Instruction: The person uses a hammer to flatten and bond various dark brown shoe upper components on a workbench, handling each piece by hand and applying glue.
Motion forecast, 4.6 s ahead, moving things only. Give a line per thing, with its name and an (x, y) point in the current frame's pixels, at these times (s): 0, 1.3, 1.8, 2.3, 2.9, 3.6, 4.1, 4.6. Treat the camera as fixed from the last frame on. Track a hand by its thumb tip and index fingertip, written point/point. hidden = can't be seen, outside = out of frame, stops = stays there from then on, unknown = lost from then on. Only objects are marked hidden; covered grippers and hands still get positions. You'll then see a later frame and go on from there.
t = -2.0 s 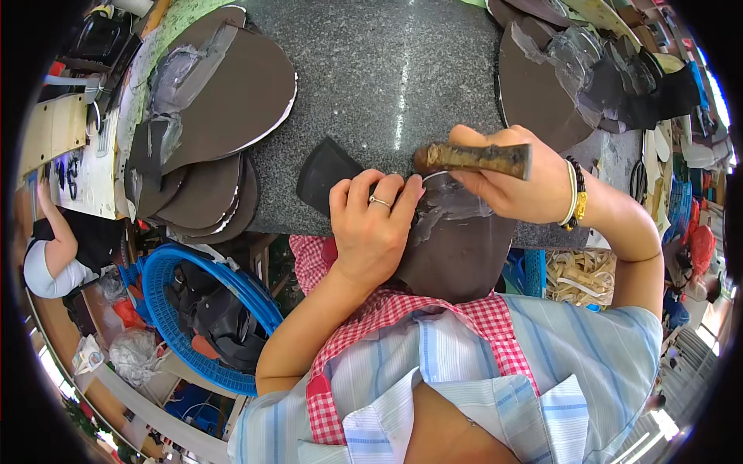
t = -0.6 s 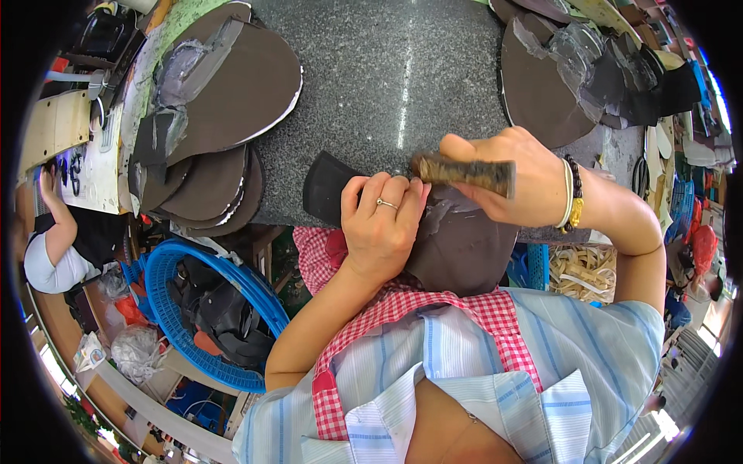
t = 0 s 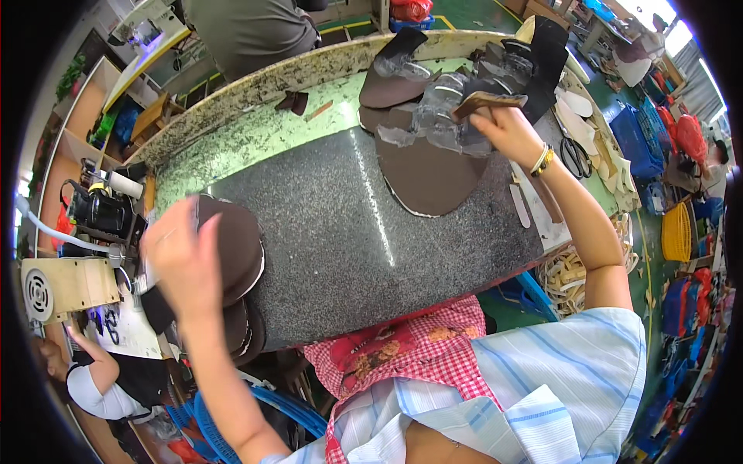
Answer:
hammer with worn metal head: (488, 103) (439, 82) (456, 269) (451, 262) (454, 270) (443, 254) (439, 261) (438, 251)
dark brown shoe upper: (225, 249) (202, 245) stops
dark brown shoe upper: (432, 162) (485, 157) (419, 292) (420, 307) stops
left hand: (231, 212)/(215, 200) (457, 211)/(470, 196) (381, 272)/(385, 253) (386, 291)/(391, 267) (392, 275)/(392, 266) (389, 282)/(392, 268) (389, 287)/(389, 276) (389, 285)/(388, 276)
right hand: (473, 119)/(472, 120) (445, 99)/(449, 96) (448, 278)/(437, 271) (439, 283)/(438, 270) (442, 286)/(432, 275) (434, 272)/(423, 260) (429, 270)/(418, 258) (430, 270)/(421, 254)

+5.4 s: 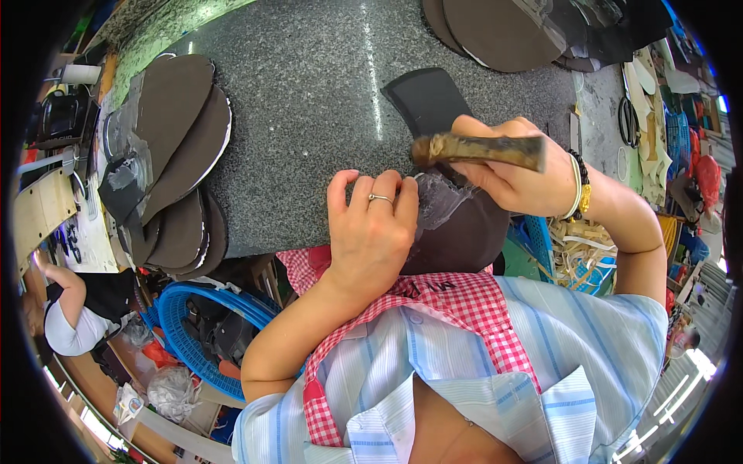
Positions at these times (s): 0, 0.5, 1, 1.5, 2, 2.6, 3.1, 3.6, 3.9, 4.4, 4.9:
hammer with worn metal head: (479, 151) (467, 174) (455, 191) (466, 136) (483, 130) (463, 118) (451, 126) (453, 119) (434, 135) outside (494, 237)
dark brown shoe upper: (450, 220) (449, 229) (446, 235) (440, 220) (424, 208) (430, 207) (427, 210) (432, 212) (427, 209) (277, 42) (245, 74)
dark brown shoe upper: hidden hidden hidden hidden hidden hidden hidden hidden outside outside (425, 184)
left hand: (403, 196)/(409, 181) (397, 213)/(404, 188) (395, 214)/(396, 202) (377, 189)/(371, 187) (386, 144)/(386, 124) (382, 155)/(392, 141) (383, 154)/(384, 138) (394, 160)/(392, 150) (389, 156)/(385, 149) (261, 32)/(248, 11) (408, 93)/(406, 45)
right hand: (462, 181)/(450, 161) (457, 185)/(450, 163) (455, 200)/(437, 176) (451, 167)/(440, 151) (467, 148)/(463, 129) (446, 138)/(435, 124) (441, 142)/(438, 122) (438, 146)/(419, 126) (436, 146)/(427, 113) outside (492, 232)/(480, 209)

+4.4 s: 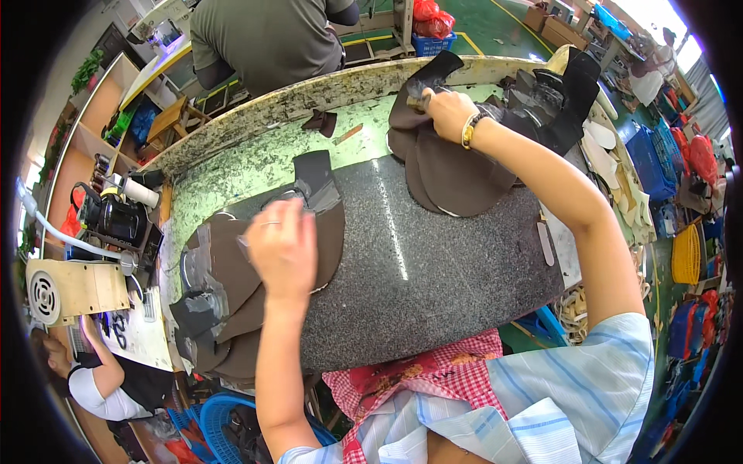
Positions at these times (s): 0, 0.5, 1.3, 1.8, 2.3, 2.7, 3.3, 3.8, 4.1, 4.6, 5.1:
hammer with worn metal head: (420, 103) (481, 338) (464, 319) (457, 312) (454, 331) (452, 285) (452, 297) (442, 288) (436, 278) (434, 301) (423, 305)
dark brown shoe upper: (316, 226) (297, 248) stops
dark brown shoe upper: (413, 107) (416, 314) (431, 355) (423, 352) (418, 349) (420, 336) (422, 336) (427, 338) (428, 337) (428, 342) (429, 347)
left hand: (303, 216)/(292, 200) (405, 254)/(399, 220) (401, 318)/(391, 306) (397, 316)/(395, 297) (401, 302)/(400, 296) (392, 310)/(401, 301) (395, 311)/(394, 300) (394, 319)/(398, 306) (391, 325)/(390, 312) (389, 332)/(388, 320) (389, 343)/(391, 323)
right hand: (440, 118)/(435, 99) (481, 335)/(465, 322) (456, 331)/(456, 319) (448, 332)/(440, 313) (456, 341)/(441, 318) (440, 303)/(435, 293) (439, 309)/(433, 297) (433, 305)/(428, 290) (427, 301)/(423, 286) (441, 308)/(423, 295) (419, 308)/(410, 298)

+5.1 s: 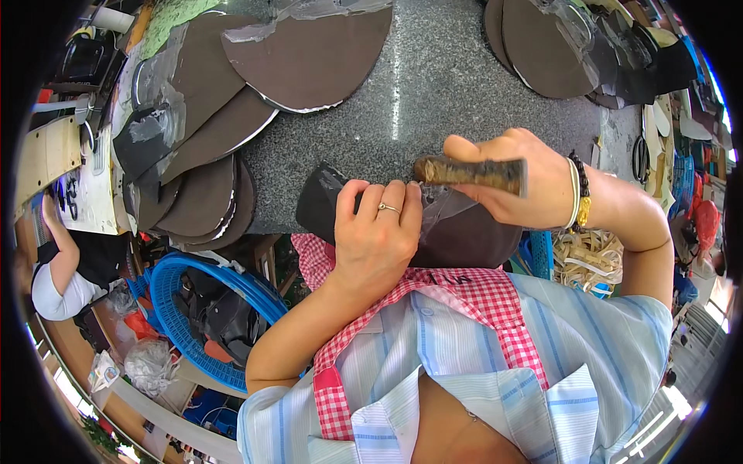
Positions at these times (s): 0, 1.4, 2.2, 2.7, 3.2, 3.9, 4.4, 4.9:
hammer with worn metal head: (470, 173) (501, 146) (486, 123) (479, 140) (472, 143) (624, 65) (600, 45) (606, 23)
dark brown shoe upper: (459, 232) (452, 214) (458, 217) (459, 219) (459, 218) (167, 89) stops
dark brown shoe upper: (547, 48) (547, 48) (547, 48) (547, 48) (547, 48) (547, 48) (536, 61) (534, 50)
dark brown shoe upper: hidden hidden hidden hidden hidden (516, 18) (516, 18) (499, 17)
left hand: (402, 211)/(413, 185) (417, 159)/(411, 138) (422, 169)/(424, 154) (422, 173)/(418, 159) (423, 174)/(419, 167) outside (559, 33)/(577, 24) (535, 17)/(551, 1)
right hand: (463, 176)/(456, 158) (485, 161)/(489, 138) (471, 150)/(468, 133) (464, 156)/(468, 131) (472, 169)/(457, 130) (607, 66)/(606, 67) (586, 48)/(585, 50) (579, 27)/(590, 30)

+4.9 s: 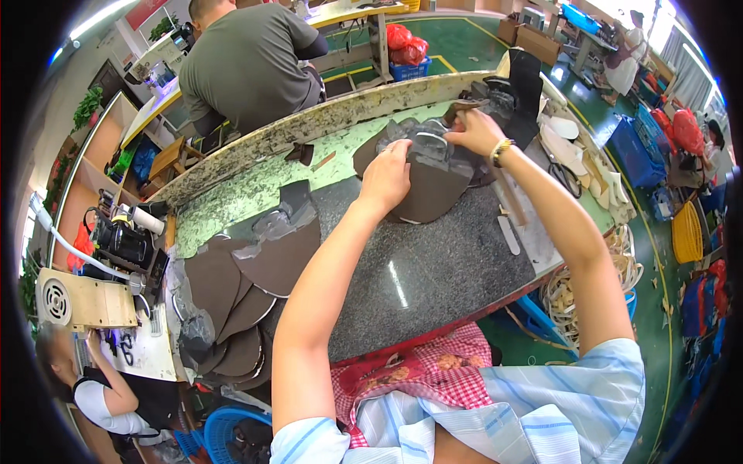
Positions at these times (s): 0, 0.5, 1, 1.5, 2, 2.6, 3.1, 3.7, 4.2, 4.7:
hammer with worn metal head: (464, 113) (464, 194) (516, 268) (468, 293) (442, 316) (436, 339) (441, 334) (436, 303) (439, 311) (436, 295)
dark brown shoe upper: (427, 183) (430, 201) (455, 242) (431, 342) (431, 349) (419, 363) (418, 360) stops
dark brown shoe upper: (389, 180) (400, 195) (407, 207) stops
left hand: (407, 164)/(410, 142) (430, 161)/(432, 142) (404, 141)/(396, 134) (402, 317)/(397, 299) (395, 316)/(386, 314) (392, 315)/(389, 309) (386, 320)/(390, 312) (382, 324)/(390, 315) (389, 319)/(389, 311) (384, 328)/(389, 317)
right hand: (448, 137)/(461, 128) (457, 194)/(458, 182) (499, 265)/(504, 249) (451, 312)/(452, 295) (433, 324)/(432, 312) (443, 343)/(430, 325) (437, 343)/(430, 323) (424, 322)/(420, 310) (425, 326)/(426, 308) (422, 315)/(419, 303)

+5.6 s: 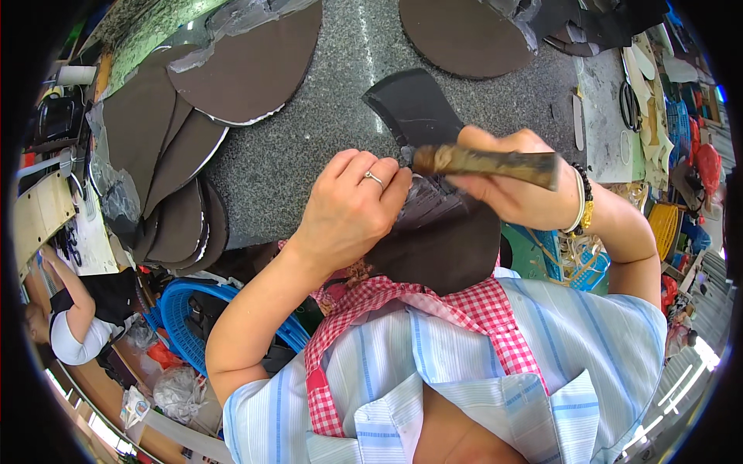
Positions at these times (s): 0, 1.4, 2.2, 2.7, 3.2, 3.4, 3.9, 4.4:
hammer with worn metal head: (485, 164) (445, 168) (468, 118) (459, 92) (435, 101) (428, 112) (429, 115) (426, 130)
dark brown shoe upper: (439, 234) (434, 236) (421, 215) (425, 203) (427, 203) (427, 203) (434, 203) (435, 207)
left hand: (396, 192)/(406, 174) (379, 216)/(383, 200) (366, 146)/(366, 145) (374, 158)/(369, 144) unknown
right hand: (457, 187)/(459, 164) (439, 190)/(433, 163) (442, 153)/(432, 127) (433, 135)/(421, 120) (412, 136)/(403, 113) (411, 141)/(407, 116) (409, 142)/(413, 115) (404, 150)/(404, 127)

